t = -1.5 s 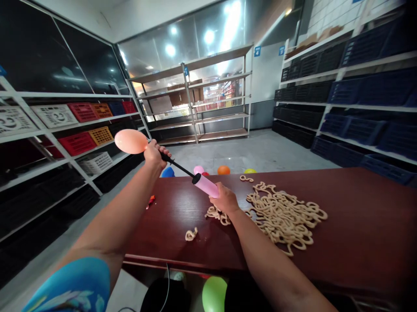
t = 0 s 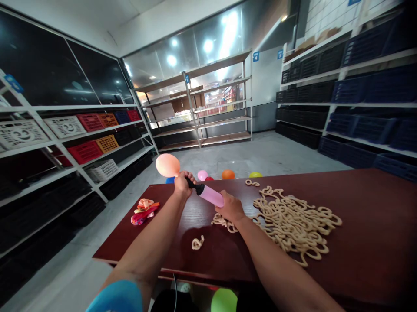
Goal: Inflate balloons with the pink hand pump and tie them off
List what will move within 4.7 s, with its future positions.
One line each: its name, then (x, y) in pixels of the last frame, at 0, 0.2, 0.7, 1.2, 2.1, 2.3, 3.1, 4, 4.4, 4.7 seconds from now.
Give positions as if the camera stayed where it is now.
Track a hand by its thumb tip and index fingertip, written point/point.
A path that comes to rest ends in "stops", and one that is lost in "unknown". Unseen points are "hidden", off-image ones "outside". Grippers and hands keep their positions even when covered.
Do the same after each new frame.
peach balloon: (167, 166) (163, 163) (145, 153) (158, 155) (156, 157) (130, 145) (145, 146) (135, 139) (136, 143) (168, 150)
left hand: (188, 173)/(184, 175) (185, 170)/(180, 171) (171, 161)/(166, 162) (182, 165)/(178, 167) (184, 168)/(179, 170) (165, 157)/(159, 158) (175, 161)/(170, 162) (171, 157)/(165, 158) (170, 158)/(166, 159) (193, 170)/(189, 172)

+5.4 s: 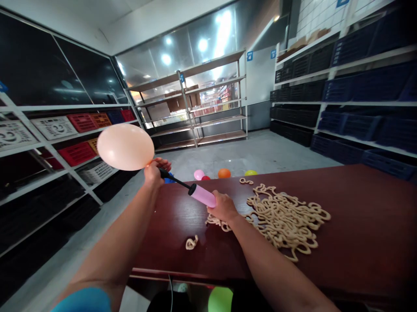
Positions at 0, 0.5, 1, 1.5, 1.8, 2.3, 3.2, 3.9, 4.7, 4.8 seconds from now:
peach balloon: (126, 147) (144, 151) (123, 148) (132, 150) (105, 139) (148, 150) (150, 146) (141, 149) (115, 141) (134, 146)
left hand: (161, 164)/(160, 160) (173, 166)/(169, 169) (160, 163)/(157, 165) (166, 161)/(164, 166) (148, 156)/(145, 157) (179, 167)/(176, 169) (178, 167)/(175, 169) (175, 168)/(172, 171) (161, 160)/(158, 163) (172, 165)/(168, 168)

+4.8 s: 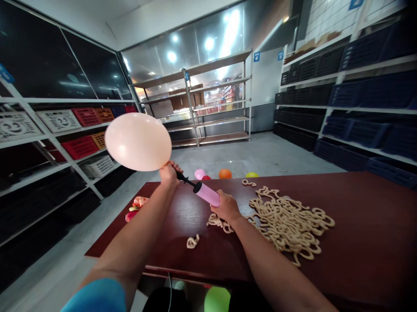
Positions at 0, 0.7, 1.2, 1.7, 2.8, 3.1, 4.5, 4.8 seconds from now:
peach balloon: (138, 142) (115, 134) (158, 147) (133, 135) (153, 154) (143, 153) (118, 146) (150, 170)
left hand: (175, 163)/(172, 166) (159, 156)/(155, 158) (185, 171)/(181, 172) (172, 161)/(168, 162) (184, 170)/(181, 172) (178, 168)/(174, 169) (160, 164)/(156, 164) (182, 176)/(179, 176)

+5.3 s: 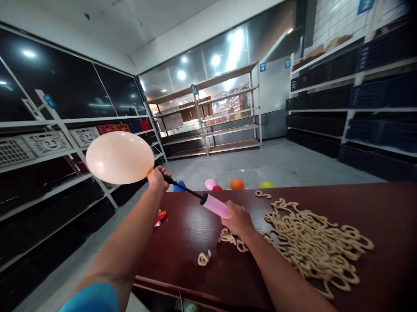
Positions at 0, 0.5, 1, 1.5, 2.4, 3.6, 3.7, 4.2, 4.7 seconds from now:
peach balloon: (120, 158) (162, 173) (120, 157) (161, 169) (163, 172) (150, 160) (135, 162) (153, 178) (129, 160)
left hand: (165, 170)/(161, 170) (193, 184)/(190, 186) (165, 168)/(161, 169) (192, 185)/(188, 186) (192, 188)/(189, 189) (178, 176)/(176, 180) (170, 173)/(167, 174) (185, 186)/(181, 187) (168, 174)/(164, 176)

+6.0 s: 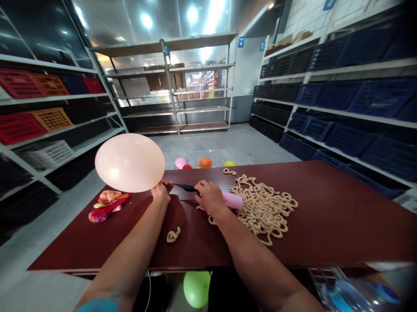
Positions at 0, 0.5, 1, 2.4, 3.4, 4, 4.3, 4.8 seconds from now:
peach balloon: (130, 163) (184, 159) (193, 157) (184, 158) (172, 160) (177, 154) (181, 158) (172, 157)
pink hand pump: (220, 198) (185, 198) stops
wavy beige rope piece: hidden hidden hidden hidden (198, 208) (181, 194) (181, 194) (184, 191)
left hand: (166, 183)/(164, 182) (175, 185)/(170, 183) unknown
right hand: (197, 195)/(196, 189) (181, 199)/(182, 188) (178, 191)/(178, 184) (172, 199)/(175, 190) (203, 203)/(202, 205) (185, 182)/(185, 181) (187, 180)/(189, 178) (182, 182)/(183, 180)

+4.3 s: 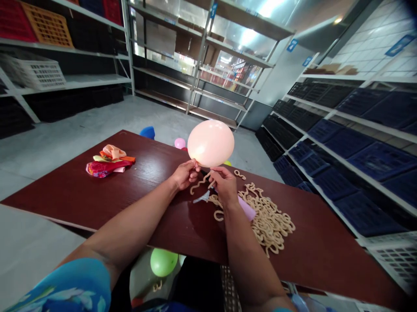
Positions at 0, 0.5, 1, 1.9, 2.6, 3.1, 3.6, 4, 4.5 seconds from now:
peach balloon: (210, 144) (201, 139) (208, 148) (221, 152) (225, 148) (208, 146) (207, 146) (205, 147) (200, 143)
wavy beige rope piece: (199, 182) (205, 180) (203, 178) (177, 162) (187, 165) (194, 168) (195, 169) (196, 181) (198, 178)
left hand: (198, 162)/(197, 167) (201, 164)/(201, 169) (206, 174)/(203, 175) (197, 165)/(195, 170) (197, 165)/(192, 169) (193, 163)/(192, 170) (197, 168)/(199, 172) (197, 170)/(199, 174) (203, 167)/(201, 172)
right hand: (211, 171)/(211, 169) (207, 171)/(205, 168) (206, 174)/(203, 170) (185, 149)/(182, 147) (197, 168)/(191, 164) (198, 171)/(195, 172) (199, 171)/(197, 168) (197, 170)/(198, 173) (203, 169)/(204, 171)

